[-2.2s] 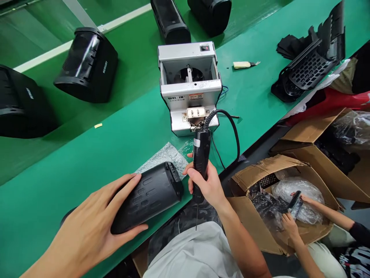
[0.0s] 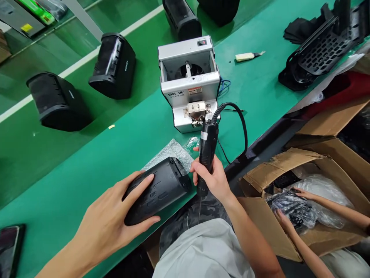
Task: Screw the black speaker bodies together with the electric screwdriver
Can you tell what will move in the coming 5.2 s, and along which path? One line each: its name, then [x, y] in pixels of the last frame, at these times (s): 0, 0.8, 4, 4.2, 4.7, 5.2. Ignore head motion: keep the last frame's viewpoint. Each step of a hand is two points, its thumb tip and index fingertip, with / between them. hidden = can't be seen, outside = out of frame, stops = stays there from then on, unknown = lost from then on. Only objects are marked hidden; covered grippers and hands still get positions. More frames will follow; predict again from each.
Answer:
black speaker body: [145, 198] [142, 201] [163, 189] stops
left hand: [150, 206]/[150, 175] [145, 207]/[148, 178] [167, 198]/[165, 153] [166, 199]/[166, 153] [167, 202]/[166, 153] [167, 203]/[166, 153]
right hand: [192, 163]/[197, 164] [192, 164]/[195, 156] unknown

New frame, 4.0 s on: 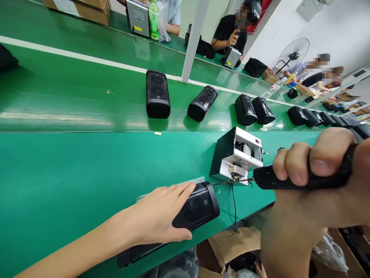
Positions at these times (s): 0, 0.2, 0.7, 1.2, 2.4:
black electric screwdriver: [330, 170] [316, 160] [278, 177] hidden [295, 188]
left hand: [188, 235]/[195, 186] [188, 237]/[197, 186] [188, 241]/[197, 186] [189, 242]/[197, 186] [196, 239]/[210, 221]
right hand: outside/[349, 172] [307, 123]/[322, 153] [233, 162]/[254, 158] unknown

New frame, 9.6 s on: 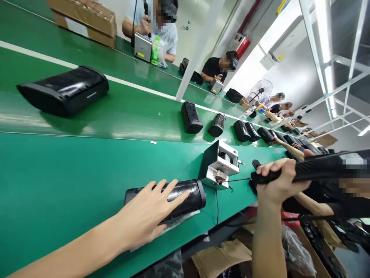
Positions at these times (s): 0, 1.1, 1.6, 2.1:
black electric screwdriver: [312, 169] hidden [253, 199] [282, 206]
left hand: [163, 221]/[189, 192] [170, 221]/[186, 191] [171, 223]/[187, 193] [170, 218]/[186, 191]

